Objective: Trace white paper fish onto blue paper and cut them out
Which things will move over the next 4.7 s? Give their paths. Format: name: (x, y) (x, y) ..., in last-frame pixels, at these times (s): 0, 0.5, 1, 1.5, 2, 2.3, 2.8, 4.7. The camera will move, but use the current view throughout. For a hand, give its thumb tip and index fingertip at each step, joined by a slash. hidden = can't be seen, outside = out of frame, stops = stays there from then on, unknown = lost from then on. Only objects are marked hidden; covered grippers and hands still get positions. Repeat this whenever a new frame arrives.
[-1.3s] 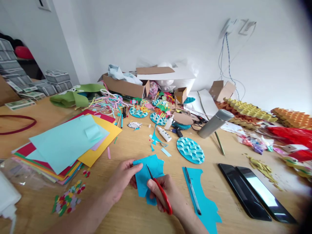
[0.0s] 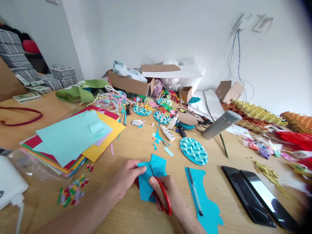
red-handled scissors: (159, 187) (160, 187) (159, 187) (159, 187) (182, 175) (196, 173) (171, 172) (169, 165)
blue paper piece with traced outline: (149, 177) (149, 178) (149, 178) (148, 181) (154, 177) (156, 178) (155, 178) (152, 175)
left hand: (151, 166)/(149, 174) (151, 167)/(148, 176) (151, 167)/(148, 177) (152, 170)/(146, 179) (142, 157)/(138, 164) (152, 169)/(150, 171) (146, 184)/(152, 162) (144, 205)/(150, 202)
right hand: (148, 176)/(155, 199) (148, 176)/(155, 198) (149, 175)/(152, 199) (148, 175)/(153, 200) (172, 164)/(167, 176) (189, 158)/(178, 170) (167, 163)/(170, 171) (171, 167)/(168, 165)

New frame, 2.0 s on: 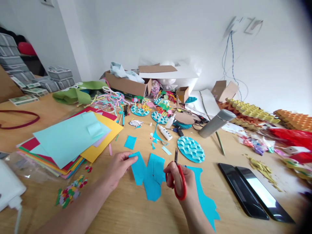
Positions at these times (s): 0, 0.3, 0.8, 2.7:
red-handled scissors: (178, 172) (191, 170) (168, 170) (166, 163)
left hand: (140, 156)/(136, 163) (149, 168)/(148, 170) (144, 183)/(150, 162) (142, 202)/(147, 199)
right hand: (168, 162)/(165, 174) (185, 156)/(175, 168) (165, 162)/(168, 169) (168, 165)/(166, 164)

